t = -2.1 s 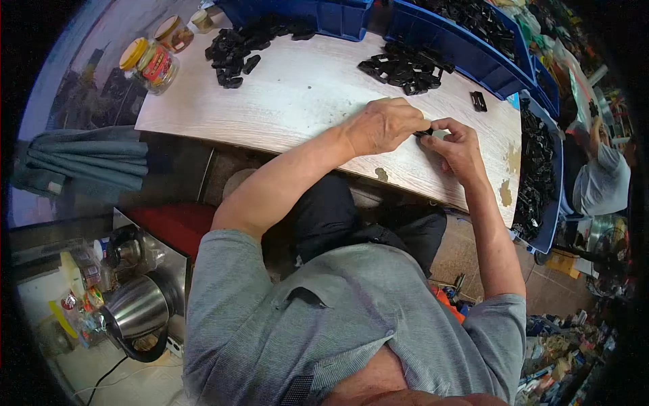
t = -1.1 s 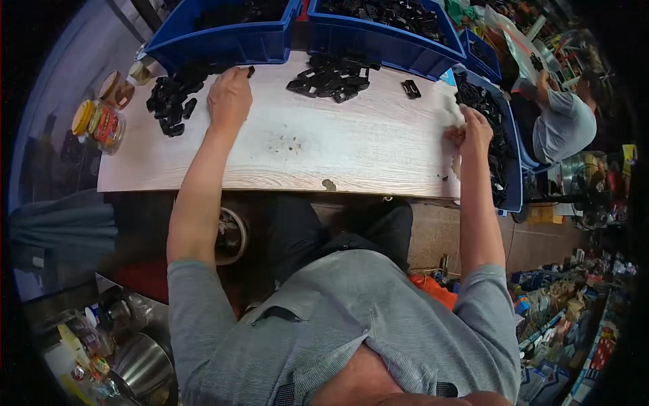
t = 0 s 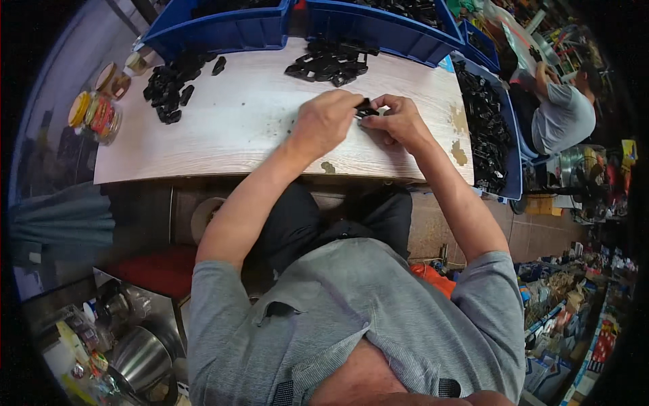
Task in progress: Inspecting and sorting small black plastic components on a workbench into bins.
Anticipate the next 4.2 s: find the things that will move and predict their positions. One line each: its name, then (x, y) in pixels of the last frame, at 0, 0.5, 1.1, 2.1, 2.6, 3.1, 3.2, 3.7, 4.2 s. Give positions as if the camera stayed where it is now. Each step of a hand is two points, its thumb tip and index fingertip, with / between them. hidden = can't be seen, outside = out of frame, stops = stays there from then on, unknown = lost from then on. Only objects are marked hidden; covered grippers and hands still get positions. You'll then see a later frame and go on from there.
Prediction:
black plastic lever insert: (173, 117) (173, 117) (173, 117) (173, 117) (202, 110) (235, 105) (242, 104) (245, 102) hidden
black plastic buckle frame: hidden hidden hidden hidden hidden hidden hidden (357, 76) (344, 97)
left hand: (353, 108)/(361, 96) (362, 119)/(375, 110) (354, 125)/(370, 109) (285, 101)/(289, 86) (201, 115)/(206, 102) (229, 117)/(234, 101) (240, 111)/(241, 97) (241, 106)/(239, 104) (294, 117)/(292, 99)
right hand: (365, 120)/(370, 114) (368, 123)/(371, 115) (363, 125)/(367, 115) (366, 121)/(370, 113) (368, 112)/(377, 109) (431, 81)/(437, 79) (406, 82)/(410, 75) (345, 87)/(350, 72) (345, 95)/(352, 101)

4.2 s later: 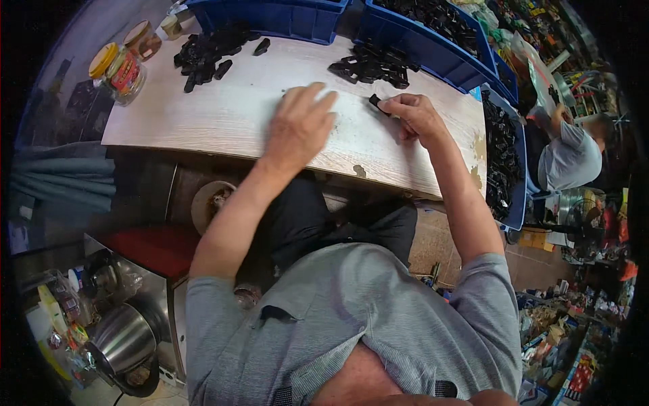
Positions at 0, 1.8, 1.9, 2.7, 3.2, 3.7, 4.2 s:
black plastic lever insert: (222, 69) (222, 69) (222, 69) (222, 69) (236, 65) (267, 69) (272, 69)
left hand: (330, 114)/(332, 96) (360, 108)/(375, 100) (363, 109)/(379, 101) (291, 74)/(294, 60) (229, 67)/(234, 55) (256, 73)/(259, 65) (266, 73)/(266, 61)
right hand: (381, 103)/(385, 109) (367, 118)/(370, 110) (370, 118)/(372, 110) (375, 113)/(381, 108) (471, 103)/(472, 105) (405, 83)/(412, 85) (392, 91)/(400, 94)

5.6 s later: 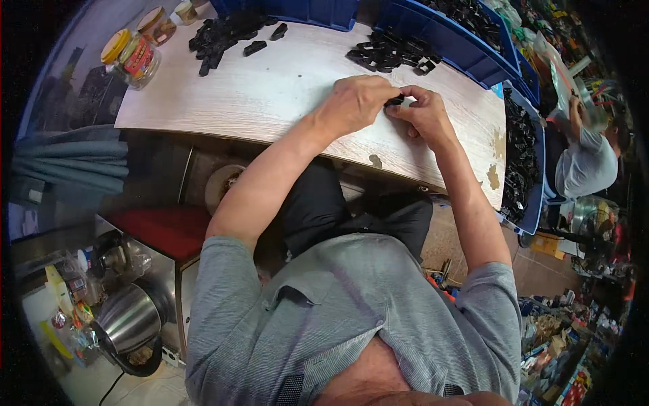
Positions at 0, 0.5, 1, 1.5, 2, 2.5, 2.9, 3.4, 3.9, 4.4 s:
black plastic buckle frame: (396, 103) (401, 103) (392, 103) (435, 97) hidden hidden hidden hidden hidden hidden
black plastic lever insert: (255, 47) (255, 47) (255, 47) (257, 43) (286, 53) (309, 56) (304, 59) (357, 86) (394, 94) hidden
black plastic buckle frame: (425, 67) (425, 67) (425, 67) (425, 67) (425, 67) (423, 67) (424, 77) (412, 82) (396, 100) (398, 104)
left hand: (382, 97)/(396, 90) (381, 105)/(399, 94) (370, 109)/(388, 99) (257, 48)/(258, 41) (279, 54)/(278, 49) (300, 66)/(304, 55) (300, 65)/(301, 52) (352, 92)/(351, 75) (386, 90)/(393, 85) (390, 103)/(402, 97)
right hand: (387, 109)/(391, 99) (389, 110)/(393, 101) (382, 113)/(387, 101) (444, 104)/(445, 106) (462, 85)/(464, 92) (420, 67)/(429, 76) (427, 79)/(428, 83) (413, 92)/(421, 92) (396, 109)/(401, 101) (397, 112)/(403, 102)

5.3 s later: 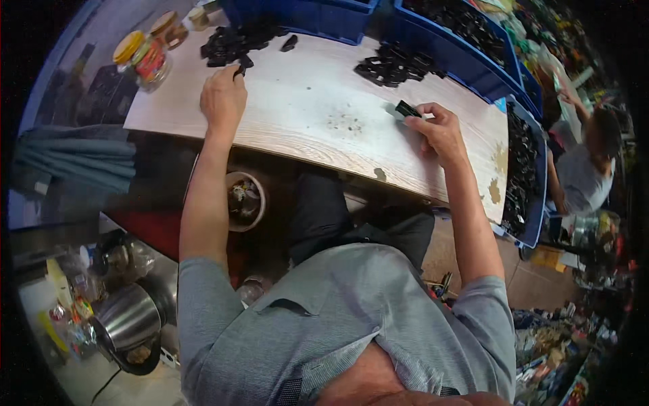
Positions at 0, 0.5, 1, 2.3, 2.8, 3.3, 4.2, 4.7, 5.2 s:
black plastic buckle frame: (408, 110) (462, 115) (500, 122) stops
black plastic lever insert: (239, 71) (266, 77) (318, 96) (357, 103) (355, 102) (356, 96) (389, 92) (390, 92) (395, 103)
black plastic buckle frame: hidden hidden hidden (410, 84) (410, 94) (399, 99) (392, 103) (391, 99) (396, 106)
left hand: (236, 74)/(236, 67) (257, 74)/(249, 70) (308, 98)/(305, 101) (347, 110)/(349, 103) (346, 108)/(347, 99) (350, 102)/(349, 90) (381, 96)/(384, 82) (379, 91)/(384, 81) (385, 101)/(393, 96)
right hand: (408, 116)/(414, 114) (483, 110)/(484, 113) (447, 91)/(450, 88) (412, 88)/(418, 92) (411, 99)/(416, 104) (403, 109)/(409, 95) (392, 111)/(397, 104) stops

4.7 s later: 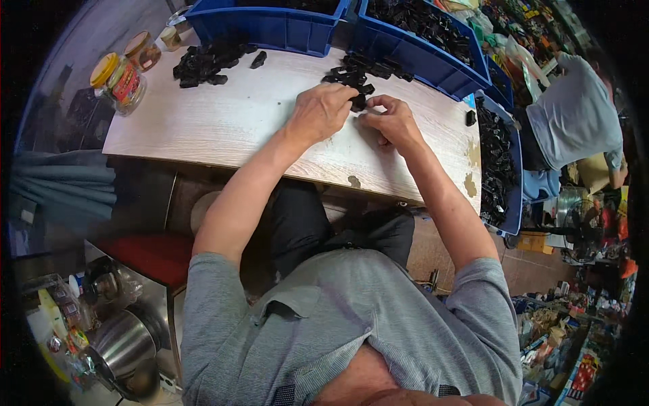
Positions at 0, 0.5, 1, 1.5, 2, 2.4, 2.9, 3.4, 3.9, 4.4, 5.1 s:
black plastic buckle frame: (360, 107) (365, 113) (369, 114) (366, 115) (455, 117) hidden hidden hidden hidden hidden hidden
black plastic lever insert: (259, 60) (259, 60) (259, 60) (259, 60) (259, 60) (259, 60) (259, 60) (278, 74) (297, 89) (297, 76) (314, 93)
black plastic buckle frame: hidden hidden hidden hidden hidden hidden hidden hidden (378, 90) (389, 97) (391, 113)
left hand: (347, 100)/(351, 90) (354, 109)/(361, 103) (355, 114)/(367, 108) (350, 121)/(362, 108) (352, 100)/(350, 71) (351, 113)/(352, 80) (320, 73)/(310, 53) (274, 69)/(271, 64) (293, 92)/(292, 82) (292, 76)/(287, 72) (310, 101)/(313, 87)
right hand: (362, 115)/(365, 109) (360, 117)/(364, 111) (360, 121)/(363, 113) (356, 123)/(360, 114) (456, 122)/(461, 124) (488, 135)/(488, 138) (493, 131)/(491, 130) (415, 108)/(416, 111) (375, 91)/(383, 98) (392, 97)/(392, 98) (390, 121)/(396, 116)

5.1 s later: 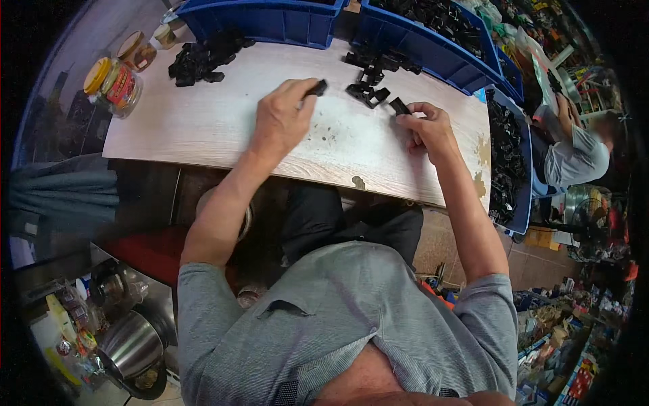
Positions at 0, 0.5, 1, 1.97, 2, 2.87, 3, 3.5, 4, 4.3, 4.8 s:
black plastic lever insert: (317, 88) (386, 124) (387, 128) hidden hidden hidden hidden hidden hidden hidden hidden
black plastic buckle frame: (400, 108) (390, 126) (389, 131) (394, 128) (393, 127) hidden hidden hidden hidden hidden hidden
black plastic buckle frame: (378, 97) (378, 97) (378, 97) (378, 97) (378, 97) (378, 97) (378, 97) (377, 98) (381, 108) (387, 115) (381, 127)
black plastic lever insert: hidden hidden hidden hidden hidden hidden hidden hidden hidden (240, 79) (283, 90)
left hand: (313, 97)/(316, 81) (377, 126)/(389, 117) (377, 127)/(389, 122) (373, 134)/(389, 122) (371, 134)/(387, 122) (229, 70)/(216, 62) (229, 70)/(216, 61) (235, 77)/(226, 64) (238, 80)/(235, 73) (233, 81)/(233, 81) (277, 98)/(278, 84)
right hand: (399, 116)/(405, 111) (382, 131)/(386, 123) (383, 135)/(386, 127) (381, 133)/(384, 123) (380, 132)/(384, 123) (464, 110)/(468, 105) (430, 105)/(437, 91) (378, 105)/(381, 91) (388, 109)/(394, 106) (393, 116)/(399, 113) (380, 129)/(387, 119)

